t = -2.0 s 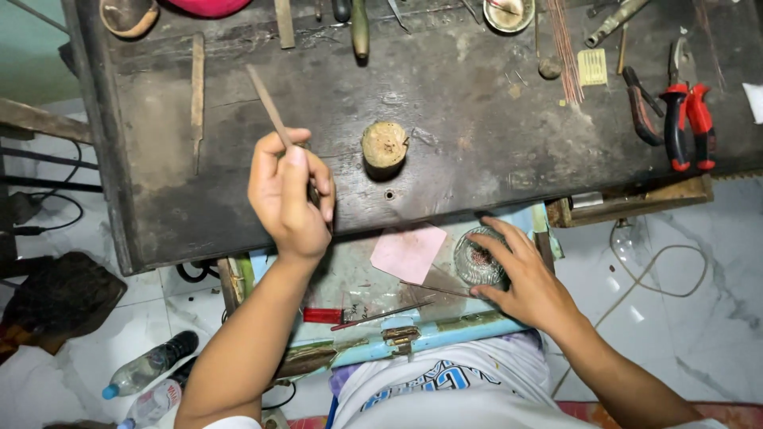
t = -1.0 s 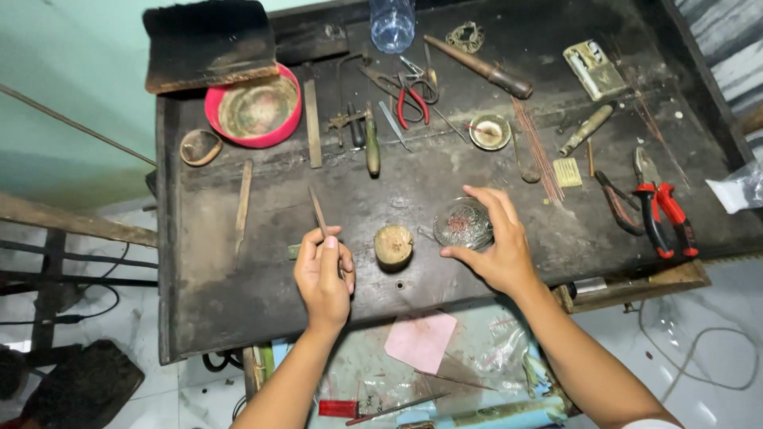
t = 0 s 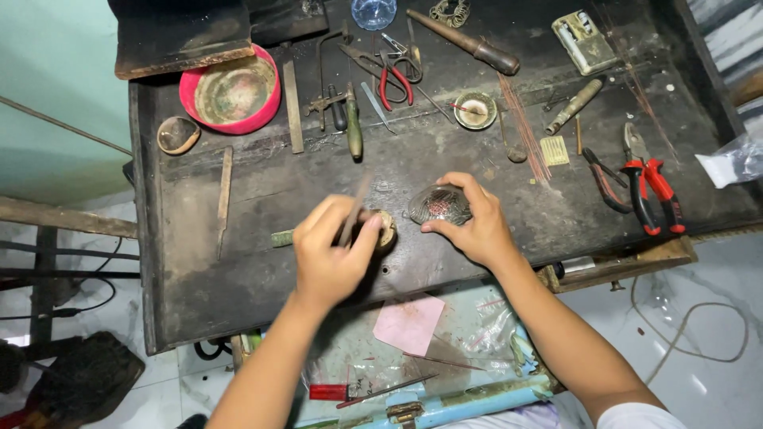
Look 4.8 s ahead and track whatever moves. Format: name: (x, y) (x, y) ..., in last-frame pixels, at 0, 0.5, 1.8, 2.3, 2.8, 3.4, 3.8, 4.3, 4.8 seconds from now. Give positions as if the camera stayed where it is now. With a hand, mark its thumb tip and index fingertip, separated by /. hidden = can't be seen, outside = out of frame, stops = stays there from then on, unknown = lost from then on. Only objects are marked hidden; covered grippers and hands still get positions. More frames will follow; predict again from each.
flat metal hand file: (353, 214) (432, 183) (443, 205) (323, 235) (399, 316) (385, 322) (371, 295) (344, 280) (334, 266)
ribbed clear glass dish: (440, 207) (441, 208) (440, 204) (398, 227) (417, 324) (406, 324) stops
left hand: (379, 216)/(369, 222) (414, 205)/(414, 194) (420, 212)/(412, 211) (376, 243)/(363, 244) (399, 331)/(393, 326) (382, 330)/(385, 307) (384, 290)/(388, 278) (371, 279)/(374, 280) (362, 271)/(363, 266)
right hand: (424, 228)/(442, 184) (424, 230)/(453, 179) (426, 224)/(435, 188) (480, 176)/(487, 154) (460, 214)/(459, 207) (465, 202)/(466, 204) (398, 287)/(405, 283) (448, 203)/(452, 202) (507, 126)/(510, 119)

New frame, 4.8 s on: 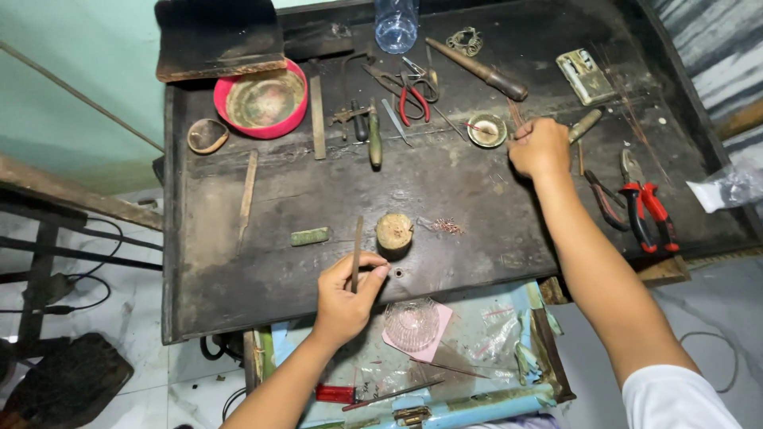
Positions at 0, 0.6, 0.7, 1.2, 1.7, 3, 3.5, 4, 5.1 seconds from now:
flat metal hand file: (355, 262) (349, 257) (350, 257) (354, 261) (357, 262) (359, 266) (355, 266) (352, 269) (371, 269)
thin brown pointed stick: (510, 141) (446, 242) (425, 263) (416, 267) (416, 267) (413, 272) (409, 272) (409, 272) (418, 248)
left hand: (381, 268)/(383, 264) (377, 265)/(379, 260) (380, 267)/(379, 262) (382, 269)/(382, 267) (382, 271)/(382, 270) (384, 275)/(385, 273) (381, 273)/(381, 273) (381, 275)/(379, 274) (368, 290)/(368, 255)
right hand: (514, 146)/(517, 139) (442, 237)/(445, 232) (422, 266)/(428, 262) (413, 274)/(420, 270) (413, 273)/(419, 269) (417, 271)/(427, 271) (403, 271)/(423, 289) (400, 274)/(410, 275) (404, 246)/(400, 247)

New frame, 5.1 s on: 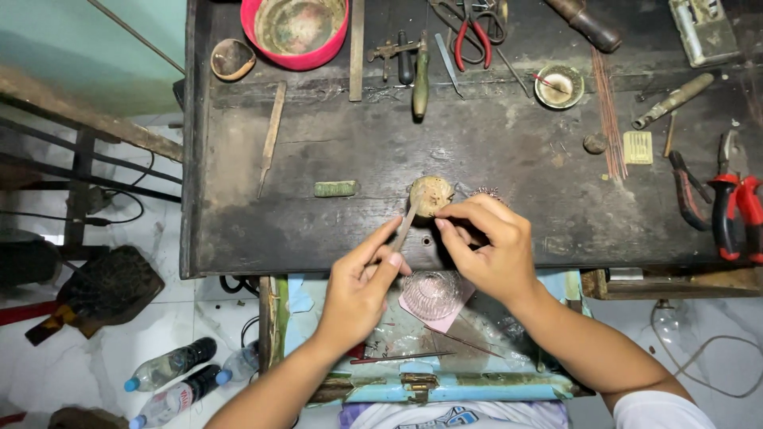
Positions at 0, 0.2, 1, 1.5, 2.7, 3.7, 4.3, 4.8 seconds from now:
flat metal hand file: (401, 236) (408, 263) (416, 241) (417, 238) (422, 222) (417, 235) (412, 250) (420, 235)
left hand: (395, 259)/(400, 220) (398, 269)/(410, 235) (406, 265)/(412, 237) (407, 264)/(414, 236) (414, 235)/(423, 210) (408, 255)/(419, 231) (402, 280)/(412, 257) (409, 262)/(423, 237)

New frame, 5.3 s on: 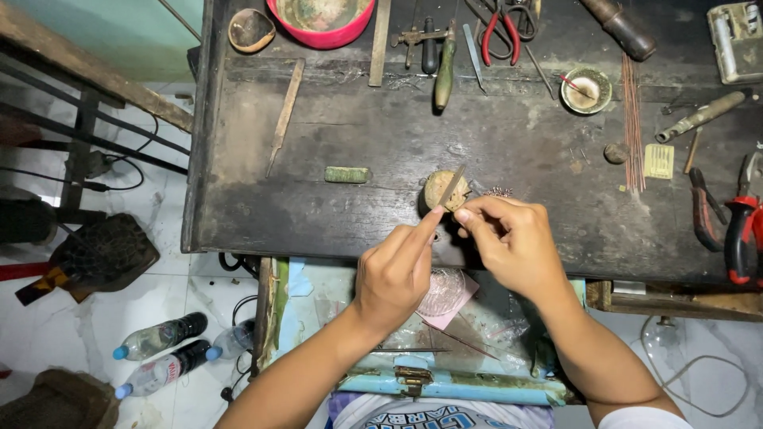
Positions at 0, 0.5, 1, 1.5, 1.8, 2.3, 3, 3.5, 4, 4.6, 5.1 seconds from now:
flat metal hand file: (440, 206) (440, 197) (423, 225) (440, 209) (444, 198) (430, 211) (451, 270) (451, 260) (423, 222) (407, 218) (419, 222)
thin brown pointed stick: (479, 220) (478, 219) (476, 220) (475, 218) (477, 218) (462, 249) (551, 212) (547, 216) (462, 260) (460, 255) (458, 254)
left hand: (423, 235)/(440, 211) (427, 223)/(442, 200) (409, 254)/(423, 233) (425, 238)/(440, 216) (431, 226)/(444, 202) (432, 243)/(441, 236) (431, 284)/(452, 286) (436, 279)/(456, 270) (443, 264)/(441, 249) (431, 251)/(433, 245) (428, 251)/(435, 250)
right hand: (462, 212)/(457, 221) (461, 211)/(459, 229) (457, 214)/(455, 234) (458, 212)/(455, 233) (461, 209)/(458, 231) (452, 240)/(453, 260) (541, 209)/(531, 207) (538, 215)/(526, 211) (450, 258)/(442, 256) (450, 252)/(446, 252) (447, 251)/(443, 250)

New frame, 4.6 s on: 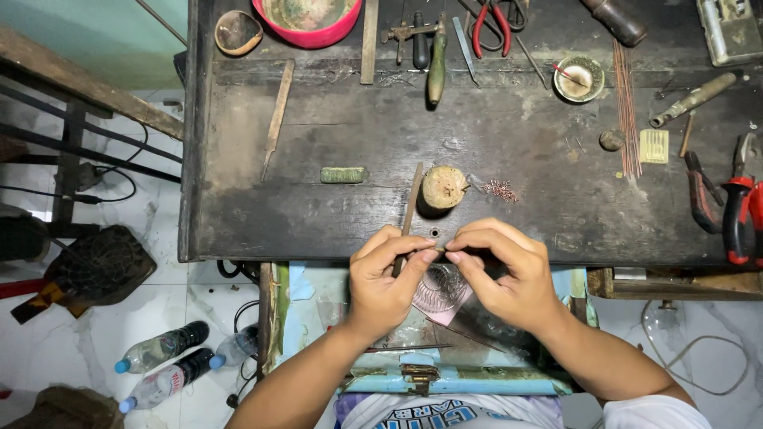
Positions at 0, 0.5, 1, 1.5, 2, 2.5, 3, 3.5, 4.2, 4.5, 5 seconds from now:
flat metal hand file: (408, 217) (420, 220) (410, 219) (419, 249) (429, 229) (432, 220) (434, 215) (430, 228) (434, 212) (436, 208) (424, 241)
thin brown pointed stick: (464, 251) (461, 250) (465, 217) (467, 214) stops
left hand: (434, 249)/(435, 243) (431, 248)/(438, 247) (393, 247)/(402, 207) (407, 269)/(417, 239) (417, 253)/(430, 227) (420, 246)/(434, 217) (422, 239)/(434, 213) (419, 249)/(431, 223) (423, 236)/(439, 209) (424, 224)/(440, 198) (413, 264)/(419, 236)
right hand: (453, 249)/(449, 249) (450, 248)/(446, 247) (455, 217)/(448, 212) (457, 213)/(450, 205) (454, 210)/(447, 207) (453, 211)/(448, 208) (454, 212)/(450, 209) (455, 212)/(451, 209) (456, 213)/(450, 210) (458, 211)/(456, 208) (457, 208)/(455, 205)

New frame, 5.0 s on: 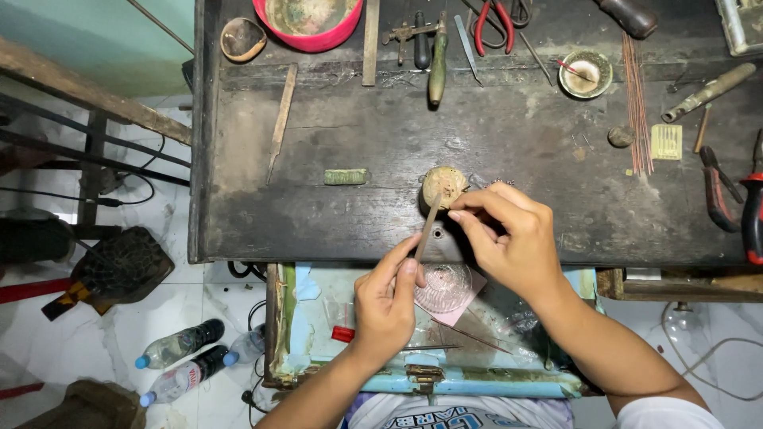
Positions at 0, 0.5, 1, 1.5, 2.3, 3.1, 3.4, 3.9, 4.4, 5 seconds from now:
flat metal hand file: (423, 241) (433, 215) (395, 240) (411, 246) (427, 234) (429, 216) (429, 218) (426, 209) (417, 205) (418, 252)
thin brown pointed stick: (470, 214) (470, 214) (474, 216) (474, 215) (470, 217) (483, 260) (483, 263) (469, 289) (473, 237) (475, 225)
left hand: (412, 264)/(419, 236) (420, 236)/(434, 210) (357, 254)/(407, 258) (397, 260)/(411, 234) (414, 252)/(426, 224) (450, 266)/(457, 254) (451, 265)/(460, 257) (448, 249)/(455, 243) (421, 241)/(425, 204) (409, 266)/(420, 241)
right hand: (456, 208)/(454, 205) (455, 209)/(452, 208) (459, 209)/(458, 208) (458, 209)/(459, 208) (452, 212)/(453, 211) (464, 263)/(462, 260) (465, 267)/(465, 262) (456, 262)/(455, 255) (455, 236)/(453, 228) (454, 215)/(454, 212)

